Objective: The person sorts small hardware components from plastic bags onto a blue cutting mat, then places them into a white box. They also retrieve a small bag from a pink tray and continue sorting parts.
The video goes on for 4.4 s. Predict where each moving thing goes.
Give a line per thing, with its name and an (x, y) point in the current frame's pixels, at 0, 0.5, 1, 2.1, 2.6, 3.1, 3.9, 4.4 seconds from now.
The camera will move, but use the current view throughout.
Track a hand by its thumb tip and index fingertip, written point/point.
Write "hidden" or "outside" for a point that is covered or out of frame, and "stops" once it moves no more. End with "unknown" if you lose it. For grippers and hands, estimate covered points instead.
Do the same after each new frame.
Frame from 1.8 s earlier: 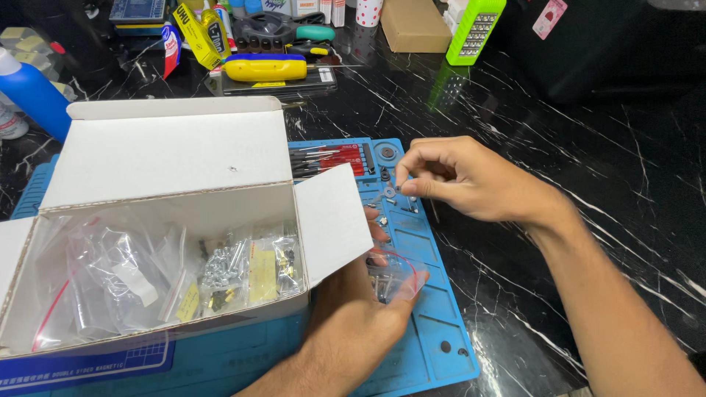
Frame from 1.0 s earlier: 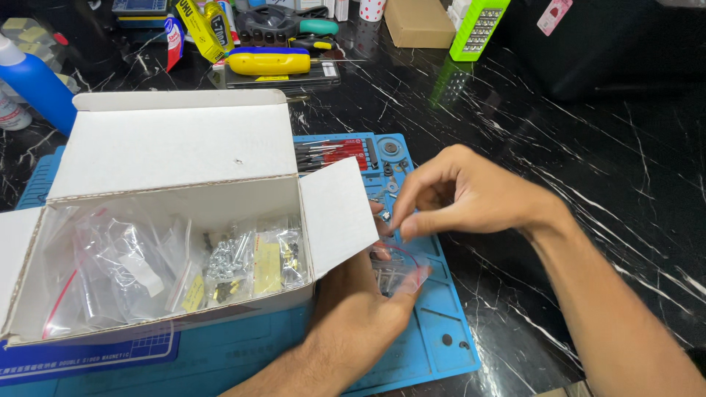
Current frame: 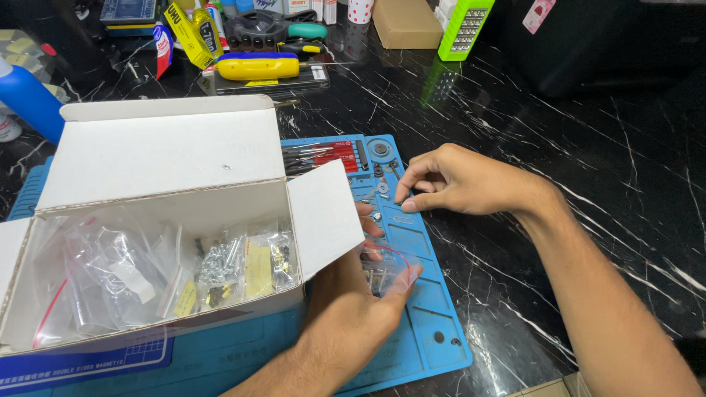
thin metal screw: (402, 203) (385, 193) (424, 201) hidden hidden hidden hidden hidden
right hand: (403, 212)/(400, 210) (390, 194)/(390, 194) (420, 189)/(419, 190) (390, 204)/(384, 198) (389, 201)/(391, 199) (393, 245)/(393, 233) (409, 207)/(396, 205) (409, 211)/(409, 213)

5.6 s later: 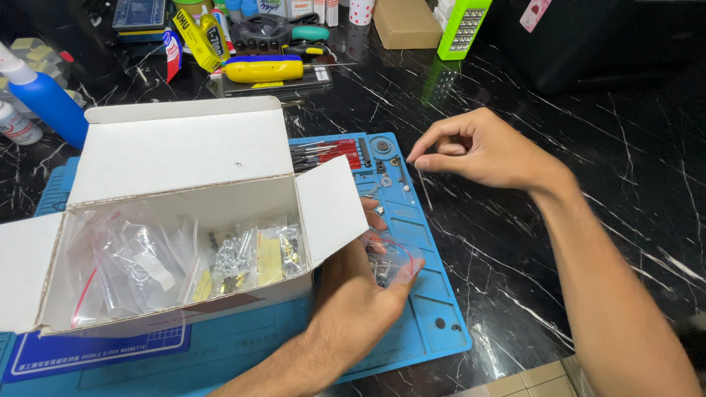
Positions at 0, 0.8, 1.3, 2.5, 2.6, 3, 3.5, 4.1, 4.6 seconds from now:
long black screw with white tip: (402, 175) (405, 170) (406, 173) hidden hidden (405, 177) (413, 206) (431, 178) (432, 183)
right hand: (416, 167)/(410, 164) (411, 173)/(402, 172) (411, 171)/(404, 170) (399, 190)/(396, 173) (402, 184)/(401, 177) (398, 186)/(392, 179) (409, 221)/(404, 214) (432, 163)/(432, 161) (419, 176)/(437, 182)

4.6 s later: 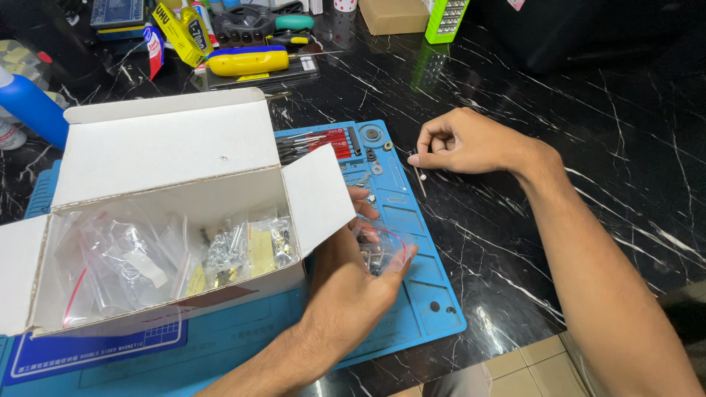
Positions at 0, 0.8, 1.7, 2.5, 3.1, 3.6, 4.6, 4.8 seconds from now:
long black screw with white tip: (421, 170) (423, 175) (424, 173) (425, 143) (420, 146) (426, 157) (420, 130) (421, 130)
right hand: (409, 164)/(426, 170) (415, 188)/(402, 160) (411, 177)/(411, 160) (433, 149)/(428, 150) (421, 148)/(417, 145) (415, 189)/(425, 175) (421, 135)/(421, 135) (419, 135)/(420, 139)

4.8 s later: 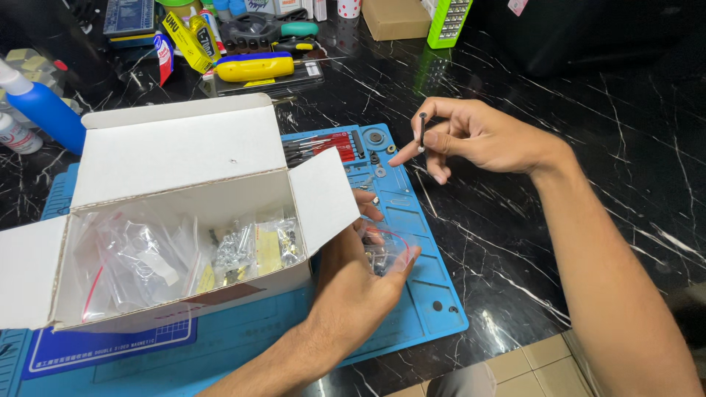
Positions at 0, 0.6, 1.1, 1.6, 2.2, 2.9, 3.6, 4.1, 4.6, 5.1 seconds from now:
long black screw with white tip: (422, 132) (414, 154) (399, 209) hidden hidden hidden (376, 235) stops
small black fastener: hidden (373, 157) (373, 157) (373, 157) (373, 157) (375, 154) (394, 151) (401, 218) hidden hidden
left hand: (412, 248)/(373, 202) (414, 250)/(373, 203) (413, 250)/(373, 204) (414, 251)/(376, 204) (420, 244)/(396, 207) (431, 266)/(382, 200) (423, 263)/(380, 203) (425, 260)/(376, 205) (421, 263)/(376, 201) (418, 261)/(374, 205)
right hand: (420, 137)/(422, 142) (412, 160)/(410, 165) (411, 210)/(408, 211) (392, 179)/(390, 195) (378, 162)/(369, 149) (380, 155)/(378, 148) (394, 150)/(387, 154) (408, 222)/(400, 217) (383, 149)/(385, 148) (380, 180)/(379, 168)

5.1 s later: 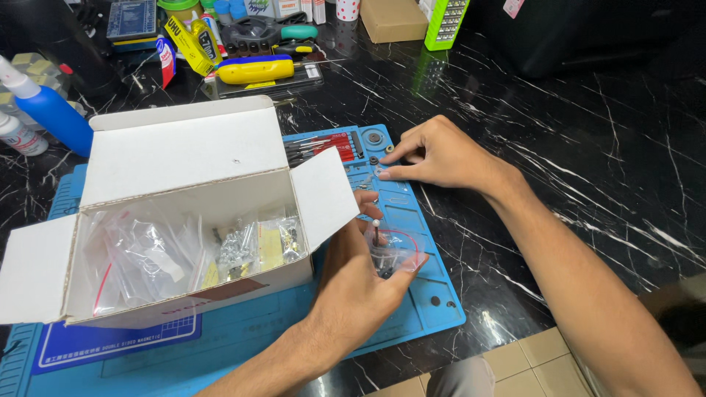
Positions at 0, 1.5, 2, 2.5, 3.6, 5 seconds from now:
clear zip bag with red seal: (396, 251) (405, 265) (444, 269) (439, 300) (423, 278) (393, 263)
left hand: (419, 256)/(375, 202) (359, 260)/(375, 245) (427, 231)/(405, 212) (440, 228)/(405, 228) (440, 300)/(427, 215) (421, 268)/(392, 242)
right hand: (381, 178)/(380, 167) (439, 253)/(433, 248) (527, 236)/(516, 241) (516, 268)/(519, 273) (462, 216)/(452, 198) (390, 164)/(390, 159)

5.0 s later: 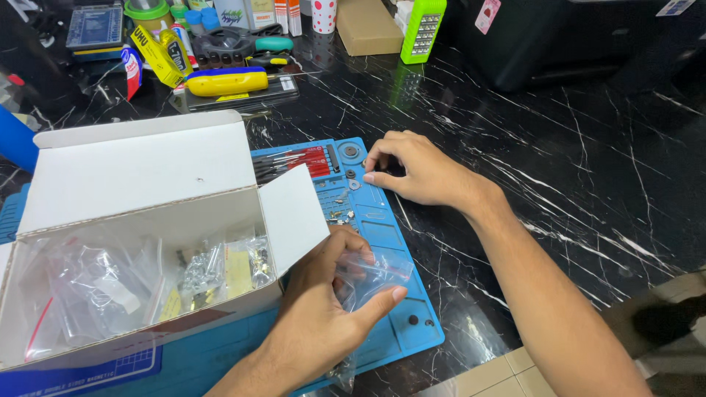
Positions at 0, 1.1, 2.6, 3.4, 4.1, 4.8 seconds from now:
left hand: (398, 291)/(368, 264) (396, 289)/(362, 243) (399, 290)/(359, 239) (400, 291)/(360, 238) (398, 286)/(355, 235) (399, 288)/(357, 247)
right hand: (366, 181)/(367, 175) (355, 191)/(357, 183) (356, 186)/(354, 178) (359, 185)/(360, 182) (363, 207)/(359, 200) (384, 169)/(384, 164)

